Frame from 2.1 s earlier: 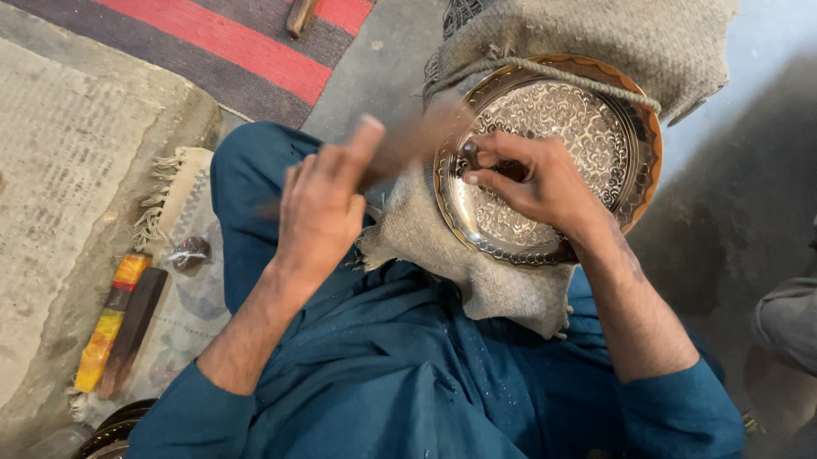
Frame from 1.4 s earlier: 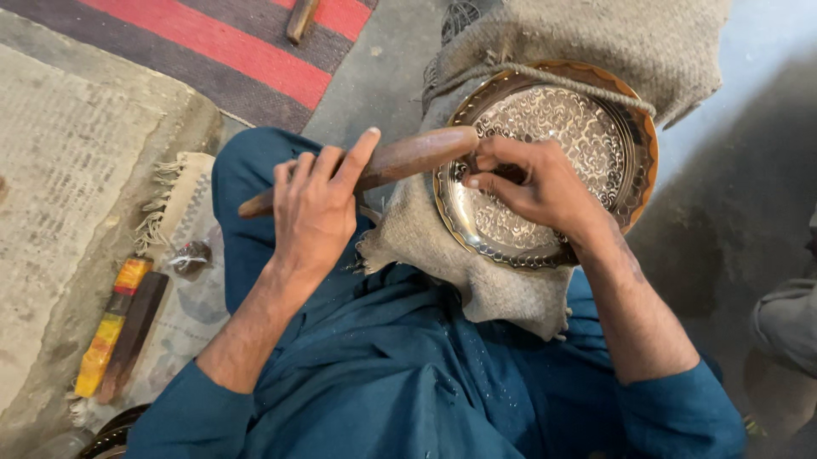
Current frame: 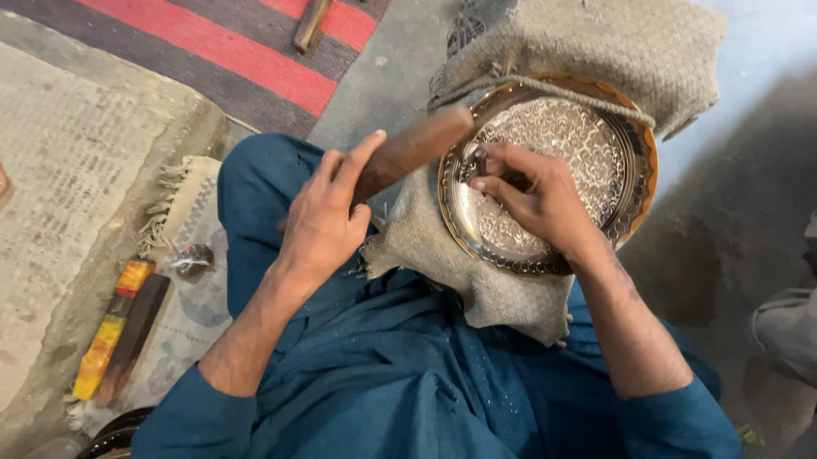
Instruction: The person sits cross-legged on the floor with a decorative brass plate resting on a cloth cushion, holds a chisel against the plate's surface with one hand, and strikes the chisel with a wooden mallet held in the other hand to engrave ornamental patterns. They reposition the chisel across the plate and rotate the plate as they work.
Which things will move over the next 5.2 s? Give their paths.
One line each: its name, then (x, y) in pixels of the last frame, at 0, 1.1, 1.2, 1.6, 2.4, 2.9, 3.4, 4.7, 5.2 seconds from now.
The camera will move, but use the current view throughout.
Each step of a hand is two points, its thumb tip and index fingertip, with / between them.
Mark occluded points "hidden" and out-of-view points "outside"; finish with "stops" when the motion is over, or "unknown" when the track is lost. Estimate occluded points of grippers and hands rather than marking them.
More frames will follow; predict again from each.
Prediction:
wooden mallet stick: (380, 166) (320, 213) (320, 202) (418, 148) (425, 96) (445, 107) (427, 100) (465, 93) (415, 114)
small metal chisel: (481, 162) (606, 180) (559, 197) (533, 196) (518, 193) (524, 190) (519, 190) (519, 189) (539, 195)
left hand: (357, 205)/(376, 135) (328, 254)/(323, 204) (336, 248)/(325, 201) (374, 198)/(406, 132) (409, 123)/(482, 72) (395, 140)/(466, 80) (405, 116)/(478, 81) (405, 105)/(473, 60) (376, 127)/(432, 90)
right hand: (480, 185)/(482, 155) (587, 190)/(606, 177) (551, 209)/(571, 181) (517, 207)/(533, 182) (504, 204)/(518, 183) (508, 198)/(535, 180) (506, 196)/(528, 176) (504, 201)/(524, 177) (525, 197)/(544, 182)

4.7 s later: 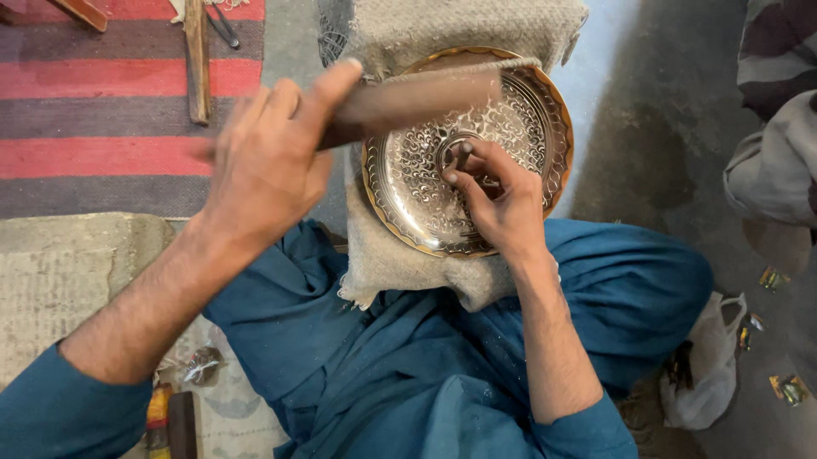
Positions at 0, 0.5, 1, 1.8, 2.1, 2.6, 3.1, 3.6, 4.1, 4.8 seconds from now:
wooden mallet stick: (351, 117) (318, 155) (348, 392) (342, 365) (342, 365) (342, 365) (336, 369) (347, 258) (350, 193) (321, 194)
small metal chisel: (461, 159) (480, 158) (512, 147) hidden hidden (609, 185) (482, 143) (463, 156) stops
left hand: (315, 139)/(353, 72) (300, 170)/(331, 114) (343, 405)/(356, 365) (396, 230)/(376, 217) (365, 130)/(362, 115) (325, 252)/(319, 264) (325, 388)/(324, 358) (356, 292)/(336, 240) (335, 224)/(336, 162) (303, 205)/(333, 138)
right hand: (454, 177)/(460, 147) (469, 166)/(479, 144) (514, 136)/(510, 126) (557, 134)/(559, 151) (519, 238)/(520, 232) (603, 200)/(598, 188) (480, 155)/(480, 128) (462, 173)/(455, 141) stops

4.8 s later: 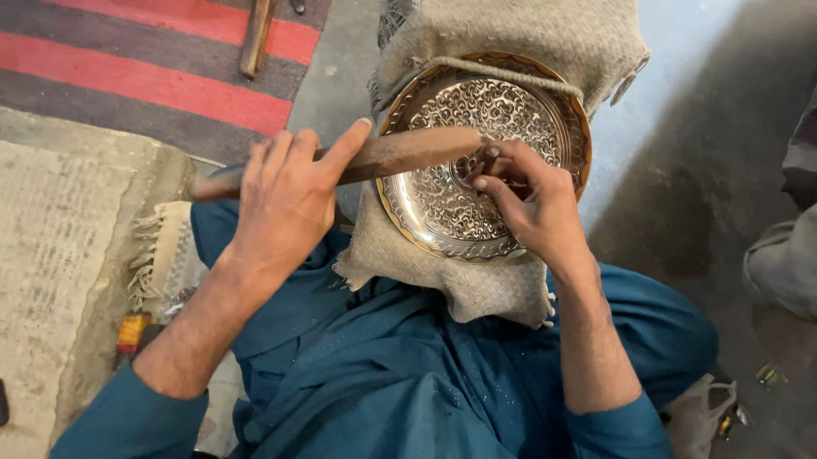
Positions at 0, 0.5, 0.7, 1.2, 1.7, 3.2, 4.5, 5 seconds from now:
wooden mallet stick: (340, 163) (386, 138) (377, 152) (360, 158) (383, 138) (366, 318) stops
small metal chisel: (485, 164) (484, 164) (483, 163) (482, 167) (482, 164) hidden (621, 231) (641, 199)
left hand: (321, 175)/(366, 116) (351, 188)/(365, 106) (340, 177)/(382, 112) (337, 172)/(379, 115) (340, 172)/(374, 111) (357, 251)/(346, 238) (406, 173)/(390, 139) (401, 125)/(405, 97)
right hand: (480, 182)/(483, 149) (475, 184)/(486, 153) (475, 182)/(482, 148) (475, 181)/(482, 151) (475, 181)/(482, 150) (435, 427)/(414, 432) (606, 236)/(609, 236) (636, 207)/(646, 185)

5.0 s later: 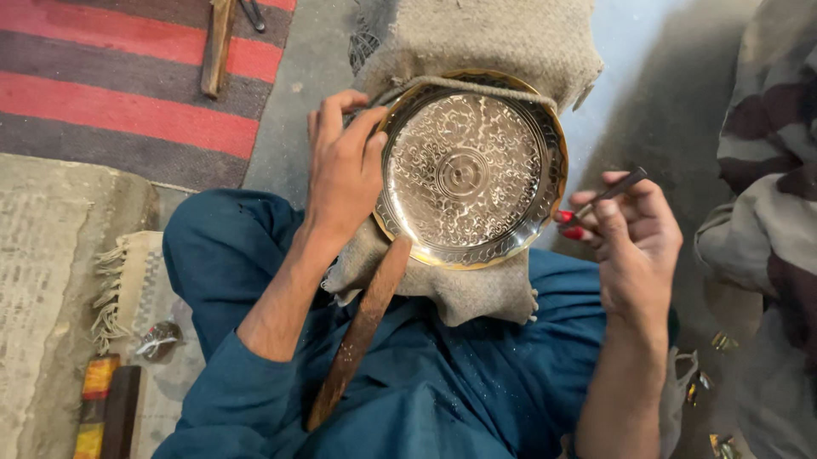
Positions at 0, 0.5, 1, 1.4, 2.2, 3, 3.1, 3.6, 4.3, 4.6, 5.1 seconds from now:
wooden mallet stick: (360, 331) (366, 319) (334, 249) (352, 182) (319, 134) (370, 132) (377, 131) (351, 132) (392, 107) (354, 127) (357, 179)
small metal chisel: (605, 195) (503, 185) (472, 184) (462, 187) (464, 178) (459, 178) (460, 178) (455, 183) (452, 178) (482, 176) (565, 179)
left hand: (377, 139)/(380, 112) (357, 309)/(341, 289) (347, 294)/(335, 250) (313, 219)/(337, 159) (304, 145)/(362, 104) (321, 141)/(384, 93) (322, 143)/(381, 92) (322, 141)/(379, 93) (322, 133)/(371, 83) (307, 160)/(329, 107) (376, 221)/(345, 199)
right hand: (602, 202)/(608, 181) (490, 196)/(501, 169) (459, 192)/(468, 170) (452, 198)/(463, 172) (450, 191)/(461, 169) (446, 192)/(462, 166) (447, 191)/(462, 170) (448, 192)/(460, 169) (446, 192)/(455, 167) (468, 187)/(476, 168) (545, 156)/(557, 166)

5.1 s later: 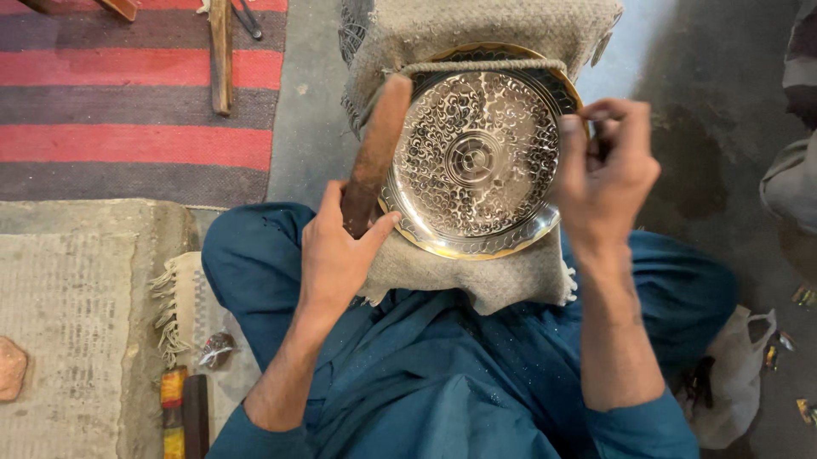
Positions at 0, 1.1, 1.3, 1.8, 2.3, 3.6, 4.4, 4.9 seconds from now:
wooden mallet stick: (368, 179) (340, 192) (348, 196) (350, 174) (378, 123) (336, 148) (326, 146) (319, 197)
small metal chisel: (595, 143) (502, 154) (485, 160) (483, 158) (475, 160) (474, 160) (472, 160) (520, 128)
left hand: (396, 215)/(362, 198) (349, 225)/(329, 180) (346, 248)/(336, 179) (336, 212)/(354, 139) (326, 157)/(372, 94) (329, 162)/(368, 98) (324, 150)/(364, 93) (325, 235)/(315, 193)
right hand: (569, 121)/(584, 129) (498, 172)/(504, 136) (478, 178)/(481, 150) (473, 177)/(477, 148) (466, 179)/(467, 152) (465, 172)/(470, 139) (468, 173)/(471, 141) (506, 143)/(510, 112)

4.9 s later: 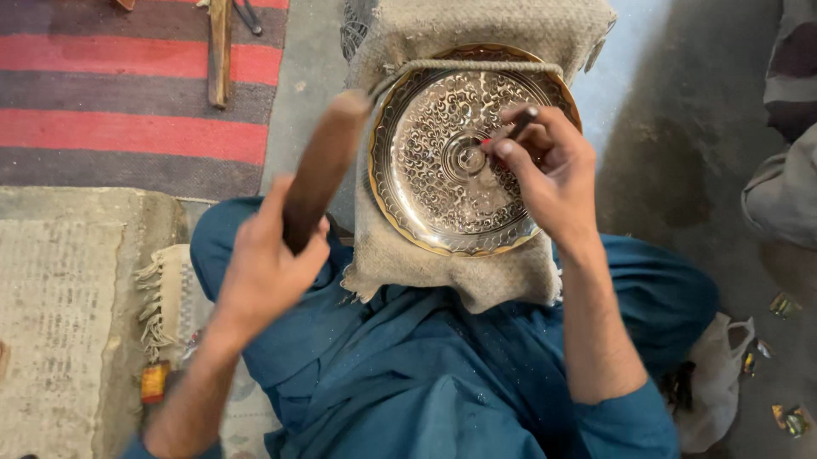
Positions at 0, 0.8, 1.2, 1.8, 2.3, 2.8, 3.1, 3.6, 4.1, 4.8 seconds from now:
wooden mallet stick: (314, 191) (357, 125) (367, 97) (353, 109) (375, 93) (340, 110) (370, 87) (344, 117) (360, 131) (347, 142)
small metal chisel: (514, 131) (479, 127) (474, 127) (476, 125) (475, 122) (474, 125) (475, 123) (487, 124) (476, 134) (474, 134)
left hand: (319, 230)/(310, 188) (334, 175)/(344, 93) (325, 134)/(359, 58) (324, 135)/(354, 52) (322, 125)/(365, 55) (327, 131)/(360, 53) (323, 125)/(359, 50) (323, 170)/(328, 91) (333, 182)/(341, 101) (327, 158)/(361, 83)
right hand: (501, 146)/(505, 115) (471, 143)/(474, 108) (467, 147)/(473, 116) (466, 141)/(476, 110) (465, 138)/(472, 106) (465, 141)/(471, 108) (464, 143)/(469, 107) (474, 143)/(476, 112) (466, 152)/(474, 116) (464, 152)/(473, 117)

